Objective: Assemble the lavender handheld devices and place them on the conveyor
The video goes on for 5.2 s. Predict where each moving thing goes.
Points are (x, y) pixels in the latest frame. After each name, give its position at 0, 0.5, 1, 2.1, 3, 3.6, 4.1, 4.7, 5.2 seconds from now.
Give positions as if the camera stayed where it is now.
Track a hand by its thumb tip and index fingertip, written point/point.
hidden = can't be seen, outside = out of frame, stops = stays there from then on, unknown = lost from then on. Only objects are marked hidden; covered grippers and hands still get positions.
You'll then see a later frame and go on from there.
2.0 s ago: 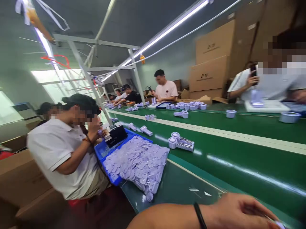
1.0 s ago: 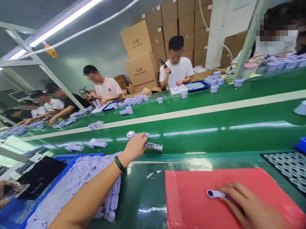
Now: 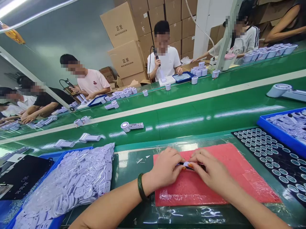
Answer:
lavender handheld fan body: (184, 166) (191, 175) (193, 173) (214, 109) stops
lavender handheld fan body: (132, 127) (132, 127) (132, 127) (140, 123) (179, 161) (187, 163) (186, 164) (190, 173) (190, 174)
small lavender cover with black circle: (188, 165) (191, 174) (191, 174) hidden hidden hidden hidden hidden hidden
small lavender cover with black circle: hidden hidden hidden hidden (280, 118) (192, 158) (186, 162) (192, 172) (191, 174)
left hand: (182, 166)/(185, 164) (187, 179)/(189, 174) (185, 179)/(189, 170) (143, 119)/(144, 118) (181, 167)/(186, 158) (186, 172)/(186, 158) (183, 165)/(184, 162) (188, 177)/(191, 174) (186, 179)/(190, 170)
right hand: (193, 161)/(191, 167) (196, 176)/(186, 169) (196, 177)/(186, 169) outside/(305, 131) (284, 121)/(280, 116) (198, 159)/(190, 155) (191, 159)/(192, 165) (194, 174)/(186, 169) (196, 178)/(187, 170)

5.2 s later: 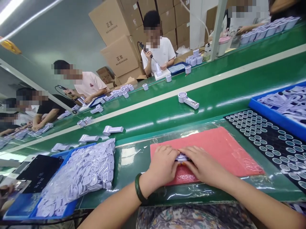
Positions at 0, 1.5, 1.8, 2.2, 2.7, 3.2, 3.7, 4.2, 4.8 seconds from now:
lavender handheld fan body: (182, 158) (163, 104) stops
lavender handheld fan body: (113, 130) (123, 127) (153, 132) (177, 152) (160, 150) (159, 149) (169, 154) (178, 155) (171, 129)
small lavender cover with black circle: hidden hidden (212, 143) (210, 142) (172, 150) (172, 150) (174, 160) (178, 158) hidden
left hand: (178, 162)/(181, 154) (126, 130)/(126, 126) (154, 139)/(155, 127) (174, 157)/(171, 146) (174, 153)/(174, 149) (172, 151)/(173, 150) (176, 163)/(174, 156) (174, 161)/(178, 156) (156, 128)/(164, 129)

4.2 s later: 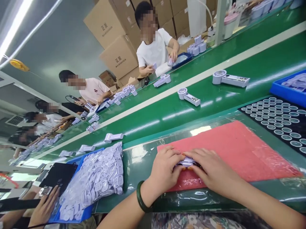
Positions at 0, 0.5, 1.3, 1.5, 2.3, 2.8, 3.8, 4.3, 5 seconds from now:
lavender handheld fan body: (186, 162) (177, 129) (160, 103) stops
lavender handheld fan body: (114, 137) (114, 137) (123, 128) (122, 135) (191, 158) (183, 159) (189, 172) (194, 174) (155, 106)
small lavender cover with black circle: hidden hidden hidden hidden (233, 146) (189, 156) (191, 169) (193, 170) hidden
left hand: (183, 165)/(187, 159) (161, 130)/(169, 130) (131, 127)/(130, 122) (118, 140)/(122, 131) (180, 160)/(180, 153) (182, 168)/(183, 151) (187, 177)/(190, 172) (190, 180)/(191, 167) (148, 111)/(157, 107)
right hand: (194, 164)/(184, 157) (236, 148)/(223, 137) outside unknown

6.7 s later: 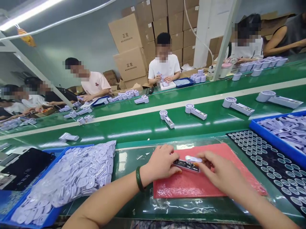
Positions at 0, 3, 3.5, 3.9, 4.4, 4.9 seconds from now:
lavender handheld fan body: (184, 165) (157, 117) stops
lavender handheld fan body: (69, 137) hidden hidden hidden (184, 165) (177, 162)
small lavender cover with black circle: hidden hidden hidden hidden (214, 151) (180, 162)
right hand: (199, 161)/(197, 161) outside outside outside (224, 157)/(215, 154) (187, 163)/(187, 167)

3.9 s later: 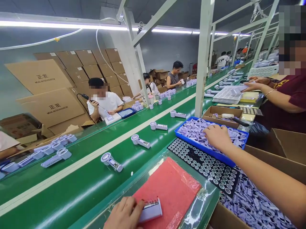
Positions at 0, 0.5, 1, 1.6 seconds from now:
small lavender cover with black circle: hidden (163, 182) (138, 225) (141, 223)
right hand: (207, 133)/(205, 133) (169, 184)/(164, 183) (145, 219)/(147, 224) (145, 216)/(145, 222)

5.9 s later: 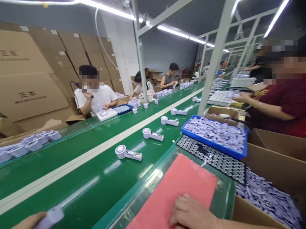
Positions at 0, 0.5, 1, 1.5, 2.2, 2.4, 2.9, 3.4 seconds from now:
lavender handheld fan body: hidden hidden (166, 202) (171, 203) (175, 215) (176, 212) (185, 223) (185, 224)
small lavender cover with black circle: hidden hidden hidden hidden (176, 207) (177, 209) (185, 228) (186, 221)
right hand: (178, 220)/(175, 225) (217, 134)/(214, 131) (213, 134)/(213, 133) (211, 133)/(210, 132) (181, 204)/(178, 209) (183, 203)/(180, 209) (188, 219)/(176, 211) (192, 227)/(183, 224)

